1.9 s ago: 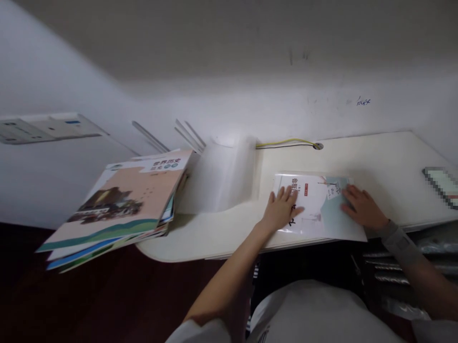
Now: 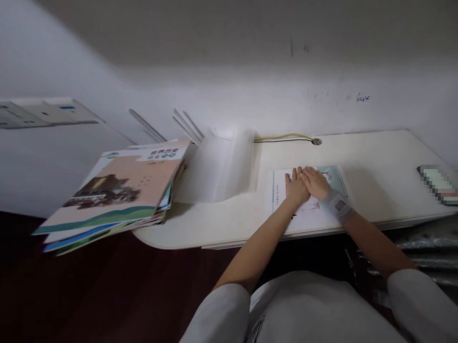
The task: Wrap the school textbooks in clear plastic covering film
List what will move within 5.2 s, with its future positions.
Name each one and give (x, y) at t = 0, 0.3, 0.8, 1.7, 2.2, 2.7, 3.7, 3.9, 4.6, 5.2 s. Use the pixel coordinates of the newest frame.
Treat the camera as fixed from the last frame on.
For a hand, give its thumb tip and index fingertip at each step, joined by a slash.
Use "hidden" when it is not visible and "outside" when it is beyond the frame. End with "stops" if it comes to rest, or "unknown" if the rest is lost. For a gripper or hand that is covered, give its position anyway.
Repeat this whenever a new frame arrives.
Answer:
white and teal calligraphy book in clear cover: (312, 200) (312, 199) (316, 199) (309, 198) (309, 195) (309, 193) (310, 198) (309, 200) (307, 197) (334, 182)
left hand: (310, 184)/(306, 171) (302, 180)/(297, 170) (295, 179)/(288, 169) (267, 174)/(261, 165) (277, 171)/(275, 165) (274, 167)/(271, 170) (277, 171)/(277, 167) (299, 177)/(301, 171) (285, 198)/(278, 181) (302, 208)/(302, 185)
right hand: (304, 174)/(305, 169) (310, 181)/(311, 170) (323, 174)/(324, 166) (323, 178)/(322, 169) (325, 170)/(323, 165) (330, 165)/(328, 167) (332, 165)/(335, 165) (314, 174)/(310, 171) (327, 179)/(330, 166) (370, 175)/(371, 169)

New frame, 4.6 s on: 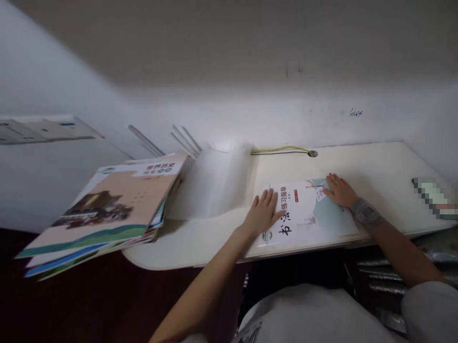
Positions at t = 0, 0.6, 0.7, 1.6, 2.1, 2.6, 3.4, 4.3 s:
white and teal calligraphy book in clear cover: (304, 212) (331, 195) (342, 185) (366, 157) (366, 161) stops
clear plastic cover sheet: hidden hidden hidden hidden hidden (222, 181) (251, 186) (281, 205)
left hand: (282, 212)/(275, 194) (299, 223)/(299, 198) (315, 211)/(312, 189) (355, 176)/(345, 162) (323, 199)/(327, 188) (207, 206)/(192, 200) (273, 201)/(279, 192) (278, 230)/(275, 212)
right hand: (324, 191)/(327, 177) (367, 187)/(368, 180) (383, 189)/(381, 182) (375, 194)/(375, 189) (376, 197)/(376, 193) (360, 203)/(359, 195) (326, 199)/(321, 191) (327, 233)/(320, 220)

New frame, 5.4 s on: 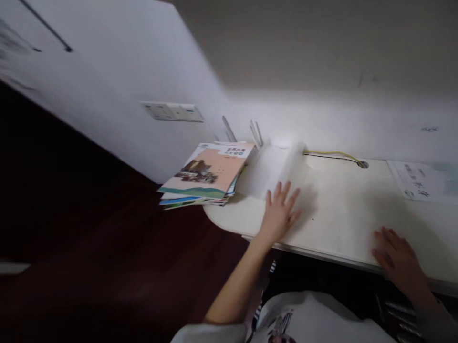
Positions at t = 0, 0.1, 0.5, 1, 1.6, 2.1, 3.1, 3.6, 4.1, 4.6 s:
peach history textbook: (208, 170) (208, 170) (208, 170) (249, 179) (312, 193) (312, 204) (316, 202) (332, 206) (334, 207) (336, 208)
clear plastic cover sheet: (318, 207) (318, 207) (318, 207) (318, 207) (318, 207) (318, 207) (318, 207) (318, 207) (325, 212) (326, 212)
left hand: (298, 209)/(296, 190) (276, 189)/(272, 173) (239, 179)/(224, 171) unknown
right hand: (377, 252)/(375, 235) (378, 253)/(376, 235) (381, 257)/(372, 242) (376, 252)/(374, 236) (375, 248)/(374, 234) (374, 248)/(373, 234) (374, 247)/(377, 233) (392, 245)/(390, 232) (400, 245)/(392, 231) (394, 247)/(388, 236)

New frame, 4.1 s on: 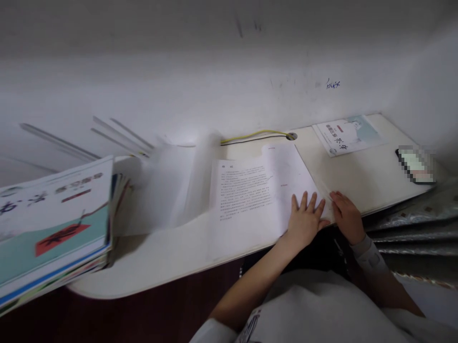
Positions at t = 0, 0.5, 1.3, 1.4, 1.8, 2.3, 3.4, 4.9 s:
left hand: (329, 221)/(325, 200) (330, 223)/(322, 200) (334, 225)/(326, 200) (334, 225)/(325, 200) (338, 224)/(326, 198) (340, 227)/(329, 200) (342, 229)/(330, 202) (317, 180)/(306, 161)
right hand: (334, 204)/(328, 194) (331, 208)/(326, 200) (331, 209)/(325, 200) (331, 209)/(326, 199) (336, 210)/(331, 194) (341, 205)/(334, 191) (340, 198)/(341, 184) (331, 203)/(330, 190)

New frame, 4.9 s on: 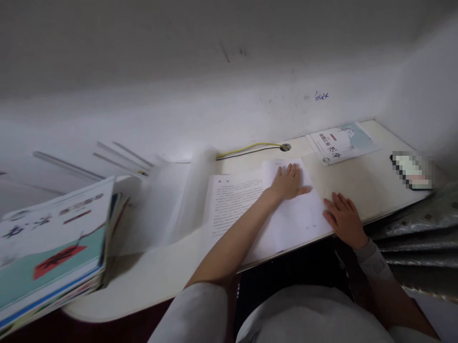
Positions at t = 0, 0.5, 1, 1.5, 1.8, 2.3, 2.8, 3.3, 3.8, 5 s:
peach history textbook: (268, 205) (269, 206) (272, 206) (273, 205) (276, 204) (278, 204) (280, 205) (282, 205) stops
left hand: (311, 191)/(300, 171) (316, 212)/(307, 188) (319, 211)/(311, 186) (315, 213)/(305, 187) (317, 214)/(308, 187) (320, 208)/(309, 186) (323, 211)/(312, 187) unknown
right hand: (326, 214)/(325, 201) (327, 214)/(325, 201) (327, 215)/(325, 201) (327, 215)/(324, 202) (326, 216)/(324, 202) (326, 216)/(323, 203) (323, 220)/(322, 200) (322, 225)/(323, 201) (322, 225)/(323, 204) (323, 217)/(325, 201)

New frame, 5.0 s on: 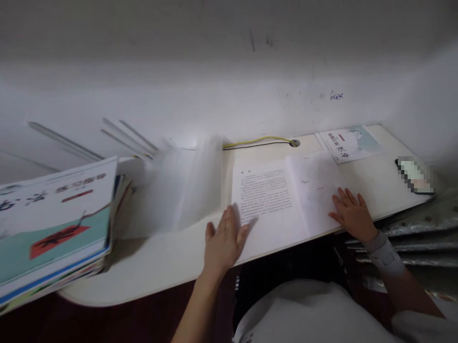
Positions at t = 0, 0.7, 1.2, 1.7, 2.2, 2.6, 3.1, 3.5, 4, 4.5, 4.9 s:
peach history textbook: (295, 198) (295, 198) (299, 196) (299, 198) (297, 198) (298, 201) (329, 185) (328, 194) (325, 194) (330, 193) (330, 189)
left hand: (246, 227)/(230, 206) (246, 227)/(230, 207) (246, 226)/(231, 207) (234, 223)/(225, 214) (228, 221)/(222, 212) (247, 208)/(247, 212) (238, 214)/(237, 206) (238, 218)/(228, 201) (316, 218)/(300, 199) (323, 215)/(307, 197) (300, 205)/(305, 200)
right hand: (331, 213)/(333, 198) (312, 214)/(313, 194) (316, 212)/(316, 194) (310, 216)/(306, 200) (298, 227)/(296, 213) (287, 225)/(282, 202) (355, 185)/(347, 174) (358, 197)/(354, 187) (353, 196)/(352, 188) (357, 194)/(347, 186) (315, 214)/(306, 199)

